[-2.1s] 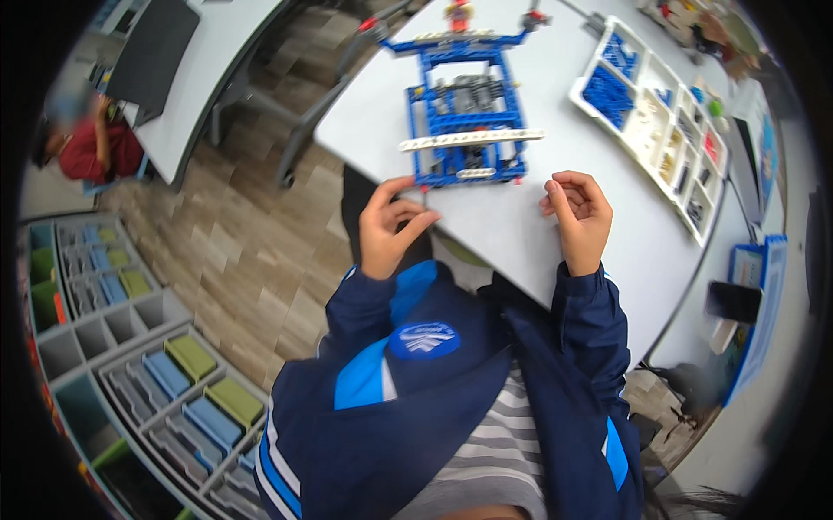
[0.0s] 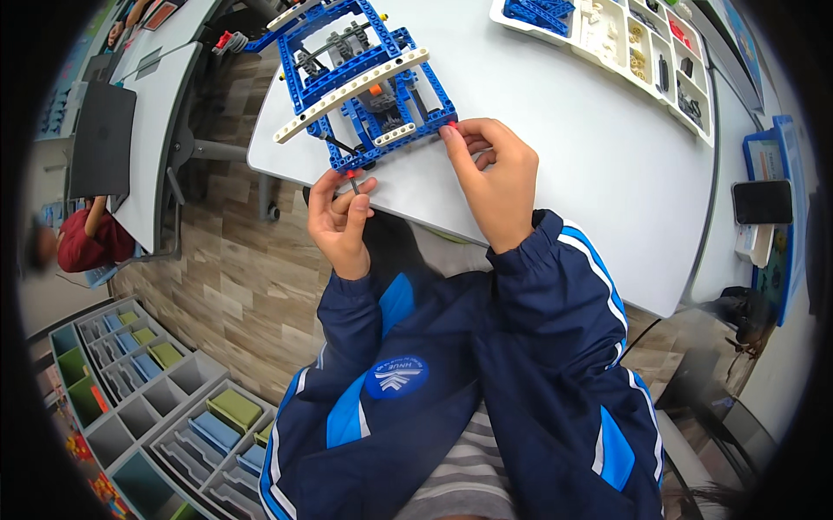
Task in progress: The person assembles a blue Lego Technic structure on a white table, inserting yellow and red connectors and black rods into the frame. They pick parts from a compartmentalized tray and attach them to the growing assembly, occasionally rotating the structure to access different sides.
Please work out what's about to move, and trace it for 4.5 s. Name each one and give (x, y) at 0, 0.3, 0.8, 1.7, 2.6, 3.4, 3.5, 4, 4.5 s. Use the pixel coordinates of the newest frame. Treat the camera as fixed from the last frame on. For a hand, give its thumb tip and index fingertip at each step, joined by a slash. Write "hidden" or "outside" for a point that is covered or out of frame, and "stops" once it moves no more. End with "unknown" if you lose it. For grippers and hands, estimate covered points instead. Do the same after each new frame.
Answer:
blue Lego Technic structure: (361, 84) (365, 86) (366, 96) (367, 100) (364, 79) stops
short black axle rod: (355, 186) (349, 187) (343, 186) (342, 186) (338, 187) (346, 183) (349, 183) (365, 184) (370, 183)
left hand: (361, 193)/(332, 166) (357, 192)/(327, 165) (351, 191)/(321, 163) (350, 192)/(321, 164) (344, 194)/(318, 165) (355, 191)/(326, 161) (359, 192)/(329, 161) (378, 193)/(348, 156) (379, 194)/(353, 151)
right hand: (447, 135)/(457, 132) (444, 135)/(456, 136) (444, 138)/(449, 129) (444, 134)/(457, 145) (437, 136)/(446, 140) (658, 70)/(651, 55) (654, 68)/(648, 54) (658, 71)/(655, 67) (660, 76)/(655, 70)

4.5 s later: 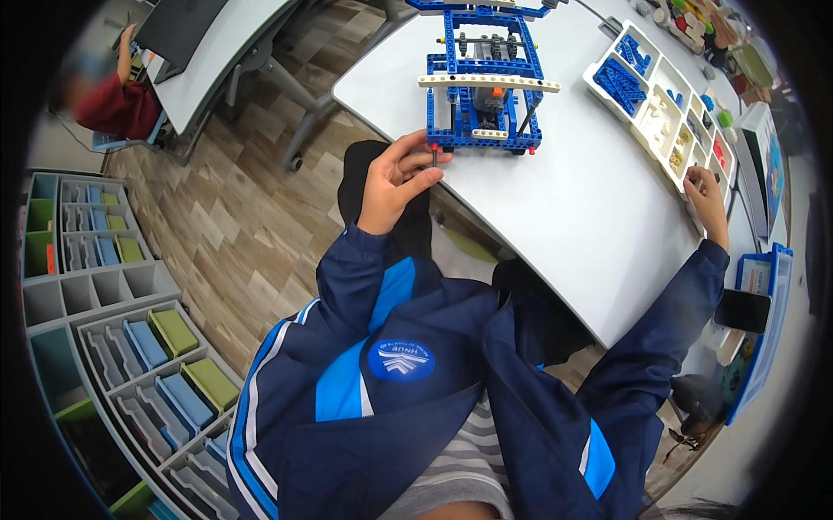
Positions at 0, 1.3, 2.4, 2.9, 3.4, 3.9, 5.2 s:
long black axle rod: hidden (560, 182) (536, 170) (533, 165) (534, 163) (534, 167) (535, 160)
left hand: (438, 172)/(429, 129) (462, 184)/(404, 113) (449, 155)/(439, 119) (442, 158)/(439, 120) (441, 158)/(440, 121) (441, 158)/(441, 122) (446, 163)/(433, 101)
right hand: (689, 181)/(687, 175) (574, 199)/(577, 192) (541, 193)/(547, 190) (530, 190)/(536, 184) (535, 188)/(538, 183) (533, 186)/(548, 162) (525, 190)/(540, 126)

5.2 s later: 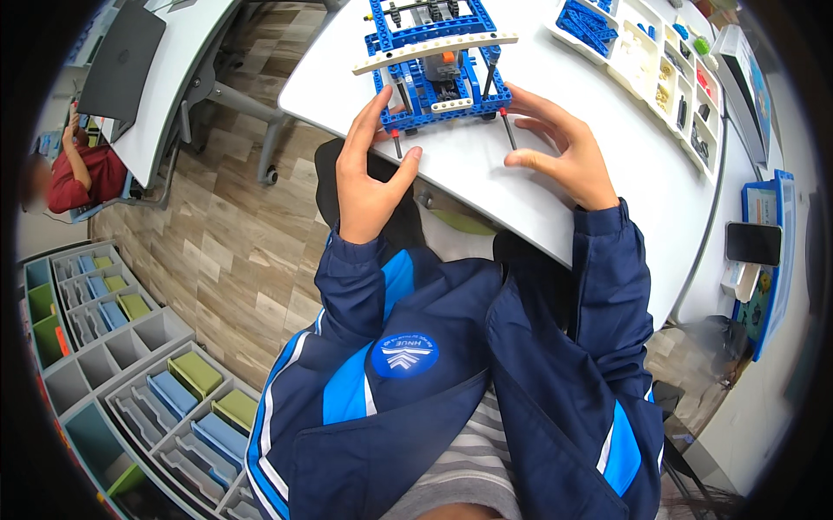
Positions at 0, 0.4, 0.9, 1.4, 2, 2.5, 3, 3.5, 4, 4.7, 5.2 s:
blue Lego Technic structure: (435, 53) (429, 47) (429, 47) (429, 47) (429, 47) (429, 47) (429, 47) (429, 47) (435, 44) (436, 45) (415, 50)
short black axle rod: (398, 148) (398, 148) hidden hidden hidden hidden (505, 184) (567, 176) hidden hidden hidden
long black axle rod: (510, 133) (510, 133) (510, 133) (510, 133) (510, 133) (510, 133) (510, 133) (510, 133) (517, 112) (516, 118) (507, 121)
left hand: (415, 149)/(385, 86) (381, 166)/(371, 142) (374, 144)/(393, 148) (378, 151)/(397, 164) (360, 138)/(383, 144) (372, 147)/(394, 146) (395, 141)/(411, 140) (414, 140)/(401, 105) (413, 140)/(407, 107) (418, 141)/(395, 108) (493, 133)/(501, 83)
right hand: (506, 159)/(509, 86) (510, 163)/(512, 94) (499, 164)/(506, 94) (401, 176)/(418, 180) (396, 162)/(395, 161) (388, 183)/(395, 182) (502, 201)/(498, 203) (562, 180)/(540, 173) (515, 119)/(510, 142) (510, 126)/(509, 156) (504, 137)/(496, 150)

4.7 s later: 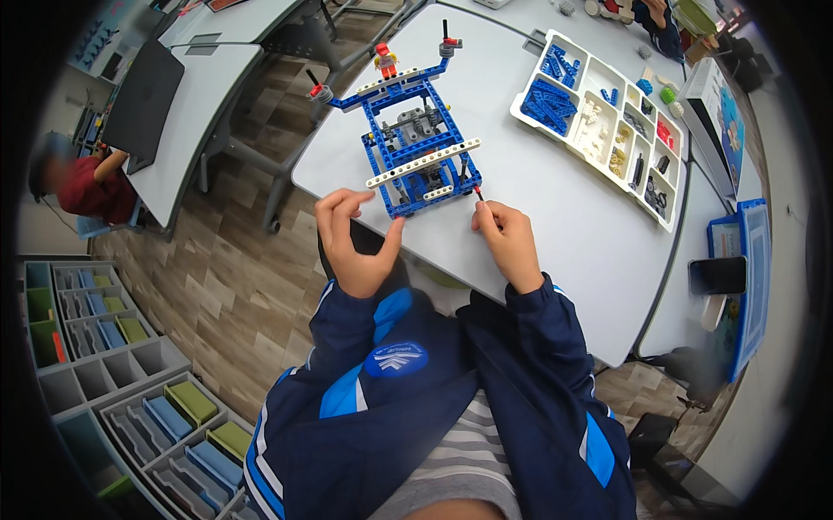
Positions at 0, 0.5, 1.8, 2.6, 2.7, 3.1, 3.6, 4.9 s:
blue Lego Technic structure: (418, 143) (401, 145) (409, 146) (398, 139) (394, 134) (403, 142) stops
long black axle rod: (482, 199) (475, 202) (478, 208) (628, 179) (641, 177) (637, 157) hidden hidden
left hand: (403, 221)/(385, 197) (462, 212)/(468, 173) (464, 201)/(475, 175) (460, 191)/(464, 165) (457, 193)/(461, 165) (491, 234)/(507, 208) (628, 144)/(627, 152) (619, 147)/(616, 153)
right hand: (479, 203)/(478, 227) (472, 213)/(467, 223) (476, 214)/(479, 234) (618, 205)/(612, 213) (633, 182)/(631, 187) (631, 166)/(630, 175) (633, 176)/(626, 171) (635, 182)/(632, 171)

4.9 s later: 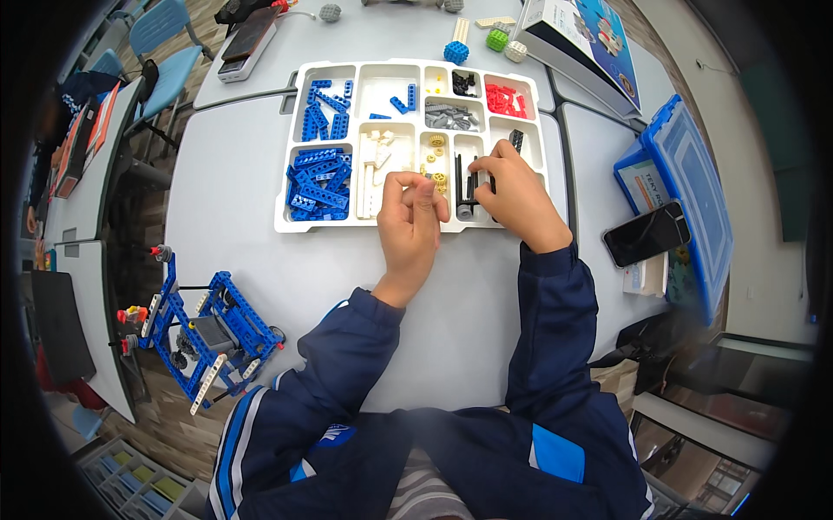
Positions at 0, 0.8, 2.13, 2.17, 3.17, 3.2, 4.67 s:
short black axle rod: hidden (408, 176) hidden hidden (425, 173) (426, 172) (459, 194)
left hand: (425, 182)/(428, 186) (418, 186)/(414, 147) (456, 192)/(465, 191) (456, 193)/(465, 192) (431, 186)/(428, 182) (431, 186)/(428, 182) (458, 207)/(456, 197)
right hand: (485, 186)/(477, 172) (488, 170)/(481, 171) (462, 167)/(467, 153) (461, 167)/(467, 153) (474, 165)/(470, 154) (474, 165)/(467, 155) (500, 97)/(492, 91)

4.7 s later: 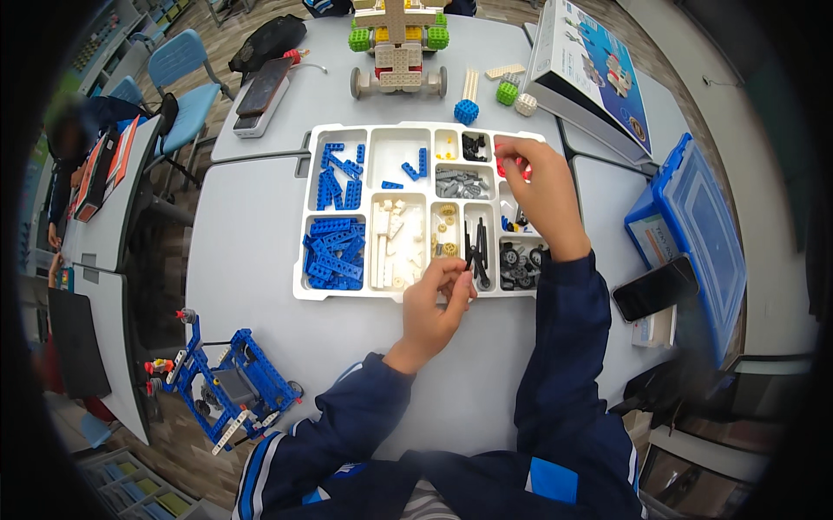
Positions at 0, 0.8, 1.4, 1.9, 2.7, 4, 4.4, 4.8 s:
short black axle rod: (469, 264) (487, 267) (439, 256) (445, 255) (451, 257) (458, 256) stops
left hand: (467, 277)/(466, 267) (480, 279)/(476, 270) (443, 268)/(444, 252) (448, 270)/(449, 252) (452, 272)/(453, 254) (460, 273)/(458, 253) stops
right hand: (509, 161)/(502, 154) (487, 155)/(478, 151) (493, 222)/(486, 212) (496, 223)/(490, 219) (489, 239)/(490, 235) (499, 258)/(491, 253) (504, 281)/(493, 273) (499, 286)/(492, 275)

